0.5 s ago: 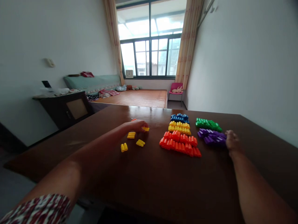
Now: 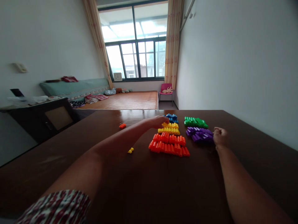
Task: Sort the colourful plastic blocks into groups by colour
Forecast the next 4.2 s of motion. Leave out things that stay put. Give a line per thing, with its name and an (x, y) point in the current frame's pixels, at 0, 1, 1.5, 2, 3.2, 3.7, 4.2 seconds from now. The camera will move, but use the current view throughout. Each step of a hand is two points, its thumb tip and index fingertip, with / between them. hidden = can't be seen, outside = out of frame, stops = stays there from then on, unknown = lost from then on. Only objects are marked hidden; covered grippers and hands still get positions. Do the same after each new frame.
left hand: (162, 127)/(167, 125) (168, 121)/(164, 122) (131, 128)/(133, 128) (179, 127)/(184, 126) (189, 129)/(196, 127) (130, 129)/(134, 128) (125, 136)/(132, 133)
right hand: (216, 132)/(214, 129) (215, 133)/(213, 129) (222, 133)/(219, 129) (225, 132)/(223, 128) (219, 131)/(217, 127) unknown

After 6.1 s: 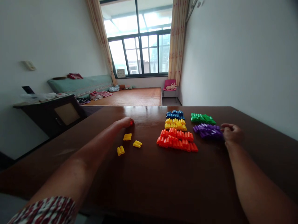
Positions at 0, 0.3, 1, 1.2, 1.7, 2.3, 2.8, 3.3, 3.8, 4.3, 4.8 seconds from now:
yellow plastic block: (137, 144) (137, 144) (137, 144) (137, 141) (169, 122) hidden hidden hidden hidden hidden hidden
yellow plastic block: (128, 137) (128, 137) (128, 137) (128, 137) (128, 137) (128, 137) (134, 135) (155, 123) (172, 119) hidden hidden

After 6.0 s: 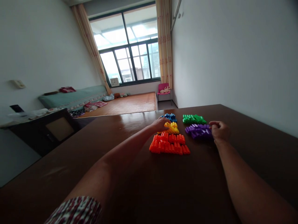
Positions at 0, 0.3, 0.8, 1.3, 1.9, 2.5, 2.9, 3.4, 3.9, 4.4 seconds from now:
bunch of orange blocks: (169, 144) (169, 144) (169, 144) (169, 145) (141, 142) (130, 141) (129, 142) (125, 148) (107, 158) (103, 156)
bunch of yellow blocks: (171, 128) (171, 128) (171, 128) (171, 128) (171, 128) (162, 129) (162, 131) (139, 136) (112, 144) (108, 147)
left hand: (169, 129)/(171, 124) (158, 127)/(159, 124) (144, 135)/(147, 135) (152, 154)/(152, 134) (138, 150)/(141, 132) (121, 133)/(125, 132) (123, 134)/(127, 131) (126, 135)/(127, 131) (106, 134)/(108, 132) (96, 132)/(102, 132)
right hand: (214, 126)/(210, 123) (217, 126)/(214, 123) (195, 125)/(192, 125) (184, 154)/(181, 135) (147, 151)/(146, 135) (159, 119)/(160, 116) (161, 125)/(163, 125) (138, 134)/(141, 131) (108, 131)/(110, 130) (149, 117)/(150, 118)

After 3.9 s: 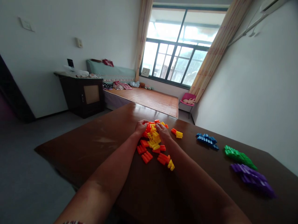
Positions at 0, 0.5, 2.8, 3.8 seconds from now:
bunch of blue blocks: (207, 141) (210, 141) (147, 133) (147, 133)
bunch of purple blocks: (252, 179) (252, 179) (242, 169) (160, 139)
left hand: (148, 124)/(149, 123) (141, 118)/(143, 120) (143, 119)/(144, 119) unknown
right hand: (156, 124)/(154, 123) (198, 131)/(194, 130) (257, 166)/(256, 166) (160, 127)/(161, 124)

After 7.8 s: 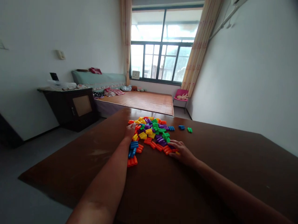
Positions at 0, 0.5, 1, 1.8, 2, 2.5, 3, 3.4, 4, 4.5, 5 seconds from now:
pile of mixed-colour blocks: (151, 136) (148, 134) (151, 136) (174, 149) (178, 152) (183, 153) (183, 153) (184, 151) (182, 154) (183, 155) (187, 157)
left hand: (136, 123)/(138, 125) (133, 118)/(134, 121) (145, 118)/(145, 120) (176, 125)/(175, 129) (182, 128)/(180, 131) (157, 111)/(156, 113) (158, 115)/(157, 115) (168, 126)/(168, 125) (176, 118)/(174, 120) (184, 128)/(181, 132) (163, 193)/(172, 163)
right hand: (170, 157)/(167, 145) (183, 122)/(182, 121) unknown

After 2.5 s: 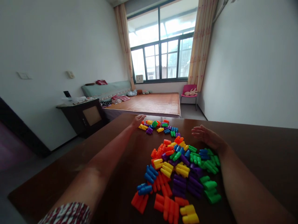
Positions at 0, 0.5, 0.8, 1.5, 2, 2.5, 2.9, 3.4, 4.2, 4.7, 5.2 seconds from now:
pile of mixed-colour blocks: (177, 169) (177, 169) (178, 163) (179, 166) (174, 170) (171, 177) (174, 172) (174, 164) stops
left hand: (147, 116)/(148, 118) (153, 119)/(152, 119) (163, 131)/(164, 130) (174, 120)/(173, 123) (177, 134)/(176, 138) outside/(155, 183) (180, 200)/(187, 179) (147, 135)/(150, 135) (152, 144)/(154, 145) (152, 144)/(153, 144) (151, 143)/(154, 143)
right hand: (201, 127)/(195, 129) (200, 129)/(197, 129) (199, 129)/(196, 128) (196, 125)/(194, 125) (180, 139)/(176, 136) unknown

